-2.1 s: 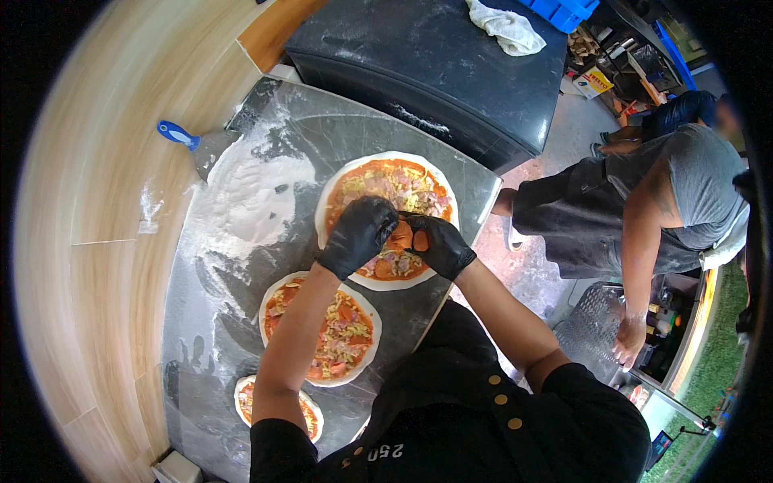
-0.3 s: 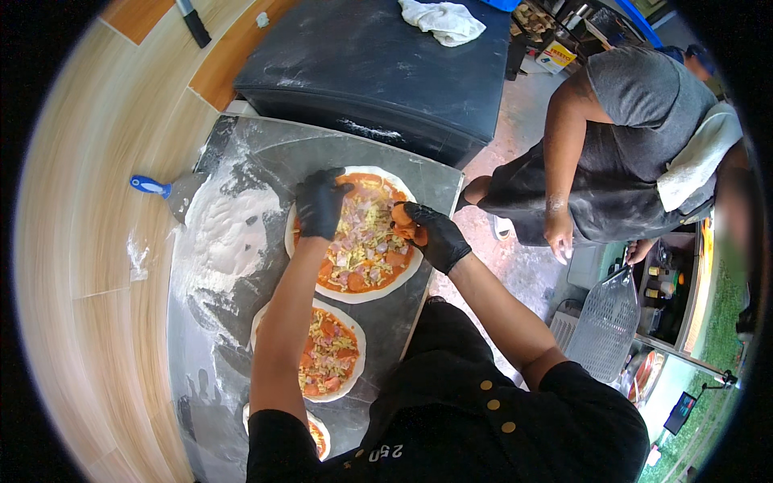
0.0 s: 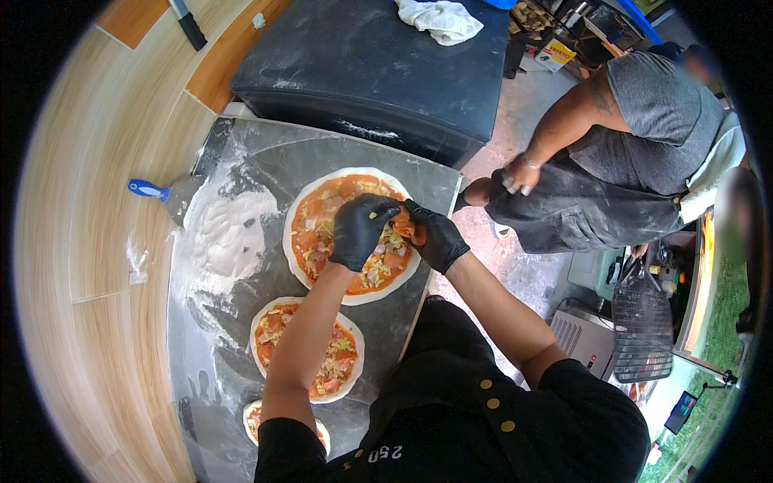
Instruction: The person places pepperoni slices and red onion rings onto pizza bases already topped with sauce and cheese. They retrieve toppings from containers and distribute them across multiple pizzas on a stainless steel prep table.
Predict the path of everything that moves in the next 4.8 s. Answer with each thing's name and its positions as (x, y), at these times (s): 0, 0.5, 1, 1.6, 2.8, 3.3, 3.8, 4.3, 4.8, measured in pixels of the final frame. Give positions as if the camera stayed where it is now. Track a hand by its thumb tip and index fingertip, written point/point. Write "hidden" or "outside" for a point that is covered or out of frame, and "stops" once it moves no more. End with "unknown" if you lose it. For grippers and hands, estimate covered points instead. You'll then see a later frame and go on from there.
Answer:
stack of pepperoni slices: (407, 226) (419, 230) (419, 233) (417, 256) (404, 242) (389, 233) (399, 239) (396, 253) (392, 251)
left hand: (394, 212)/(391, 204) (391, 210)/(389, 203) (391, 214)/(393, 206) (400, 248)/(400, 238) (376, 232)/(379, 227) (370, 243)/(366, 236) (358, 250)/(348, 242) (378, 253)/(373, 241) (382, 253)/(384, 243)
right hand: (411, 205)/(397, 203) (418, 232)/(407, 205) (428, 236)/(416, 213) (416, 250)/(399, 225) (392, 244)/(378, 228) (389, 229)/(376, 212) (396, 227)/(385, 217) (391, 238)/(378, 230) (392, 249)/(380, 228)

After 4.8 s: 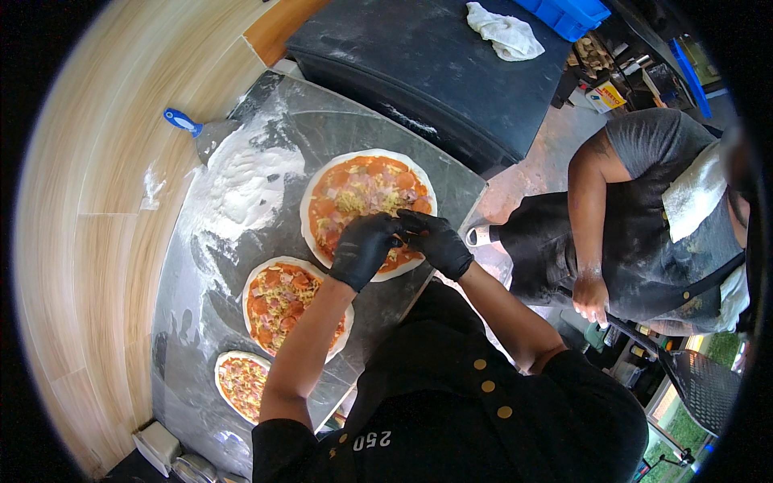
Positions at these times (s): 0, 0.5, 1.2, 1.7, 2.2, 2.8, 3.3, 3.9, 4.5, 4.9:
stack of pepperoni slices: (402, 238) (414, 225) (410, 258) (422, 241) (307, 432) (296, 439) (296, 412) (271, 410) (273, 422) (277, 422)
left hand: (392, 238)/(396, 229) (385, 221)/(393, 215) (358, 215)/(349, 204) (298, 384)/(292, 377) (303, 434)/(298, 429) (288, 443)/(284, 439) (268, 420)/(265, 415) (267, 412)/(264, 404) (247, 405)/(239, 399) (242, 398)/(243, 394)
right hand: (403, 236)/(397, 213) (411, 208)/(399, 199) (411, 265)/(419, 251) (416, 245)/(426, 233) (309, 436)/(308, 429) (301, 431)/(296, 427) (292, 410)/(298, 407) (269, 409)/(272, 407) (263, 423)/(254, 408) (272, 426)/(258, 406)

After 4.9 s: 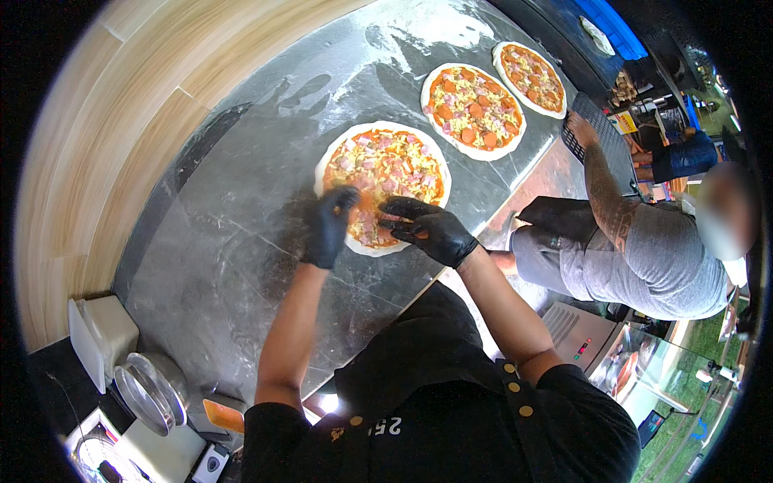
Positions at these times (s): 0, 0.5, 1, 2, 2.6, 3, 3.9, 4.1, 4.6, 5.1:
stack of pepperoni slices: hidden hidden hidden hidden hidden outside (505, 297) (453, 220) (422, 169) (419, 158)
left hand: (353, 198)/(355, 194) (384, 196)/(381, 186) (405, 211)/(400, 207) (523, 360)/(522, 357) (531, 380)/(529, 376) (525, 381)/(524, 376) (490, 302)/(492, 294) (417, 220)/(419, 212) (364, 150)/(359, 139) (404, 169)/(401, 163)
right hand: (412, 228)/(390, 201) (436, 196)/(423, 172) (483, 231)/(485, 216) outside (470, 469)/(469, 467) outside (512, 305)/(515, 290) (453, 221)/(451, 207) (421, 165)/(411, 148) (422, 159)/(416, 148)

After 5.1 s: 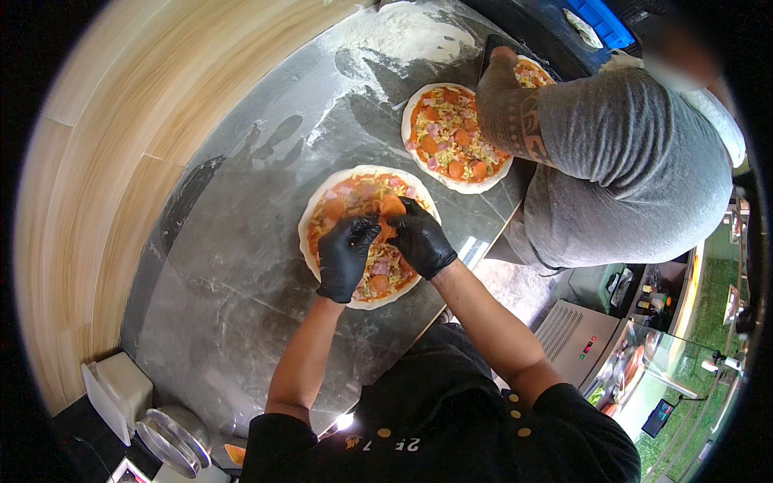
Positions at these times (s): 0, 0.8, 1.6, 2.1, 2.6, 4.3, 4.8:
stack of pepperoni slices: (390, 214) (422, 218) (430, 233) (426, 250) (442, 249) (496, 313) outside
left hand: (375, 230)/(371, 223) (401, 215)/(404, 197) (409, 207)/(418, 191) (417, 238)/(426, 230) (417, 222)/(414, 212) (384, 235)/(387, 217) (532, 407)/(535, 404)
right hand: (393, 217)/(387, 201) (422, 220)/(422, 202) (448, 226)/(434, 214) (440, 233)/(426, 224) (460, 240)/(447, 233) (508, 319)/(507, 303) outside

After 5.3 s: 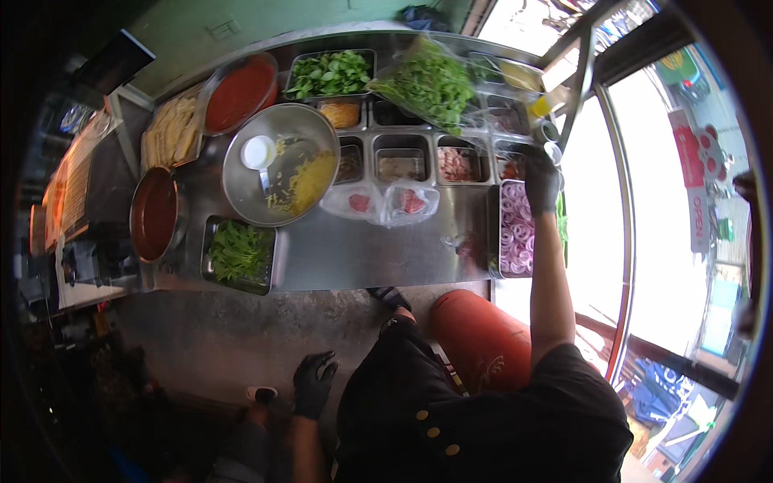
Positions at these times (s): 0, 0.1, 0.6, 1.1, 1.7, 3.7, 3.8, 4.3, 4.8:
stack of pink salami slices: (359, 202) (359, 202) (361, 206) (364, 212) (393, 204) (301, 323) (292, 341) outside outside
clear plastic bag: (351, 202) (351, 202) (358, 213) (351, 220) (349, 232) (309, 278) (309, 278) hidden hidden
left hand: (333, 361)/(330, 351) (337, 313)/(331, 301) (352, 212)/(351, 216) (337, 220)/(340, 216) (334, 237)/(330, 237) (296, 359)/(276, 347) (290, 373)/(273, 361) outside outside
right hand: (519, 162)/(518, 152) (462, 189)/(455, 180) (356, 212)/(360, 201) (361, 220)/(357, 208) (396, 210)/(390, 199) (302, 311)/(305, 316) (293, 332)/(296, 336) outside/(266, 481) outside

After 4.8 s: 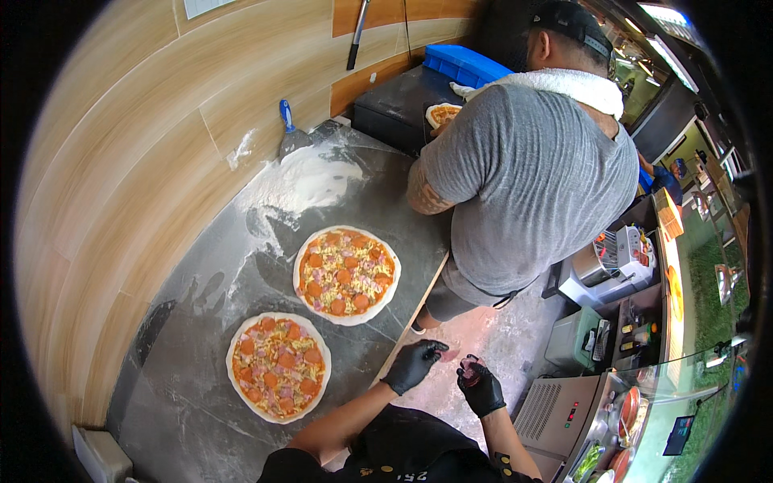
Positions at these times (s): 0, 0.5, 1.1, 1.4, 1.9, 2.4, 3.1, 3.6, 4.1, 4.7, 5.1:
stack of pink salami slices: (469, 368) (472, 376) (473, 351) (467, 356) (464, 361) (469, 359) (469, 356) (477, 358) (476, 354) (469, 355) (491, 298)
single pink salami slice: (449, 355) (450, 363) (454, 347) (453, 352) (451, 356) (408, 316) (375, 288) (442, 335) (468, 352) (441, 309) (465, 186)
left hand: (439, 354)/(443, 348) (444, 363)/(450, 356) (443, 342)/(449, 339) (446, 346)/(453, 340) (447, 353)/(448, 347) (402, 313)/(404, 312) (368, 283)/(367, 282) (436, 329)/(438, 329) (465, 353)/(464, 348) (434, 298)/(438, 297) (462, 176)/(462, 175)
right hand: (476, 366)/(471, 358) (477, 372)/(475, 368) (486, 354)/(477, 342) (478, 358)/(469, 345) (459, 362)/(459, 352) (482, 353)/(470, 346) (472, 349)/(468, 339) (482, 356)/(477, 347) (486, 352)/(482, 339) (478, 351)/(469, 340) (504, 293)/(491, 281)

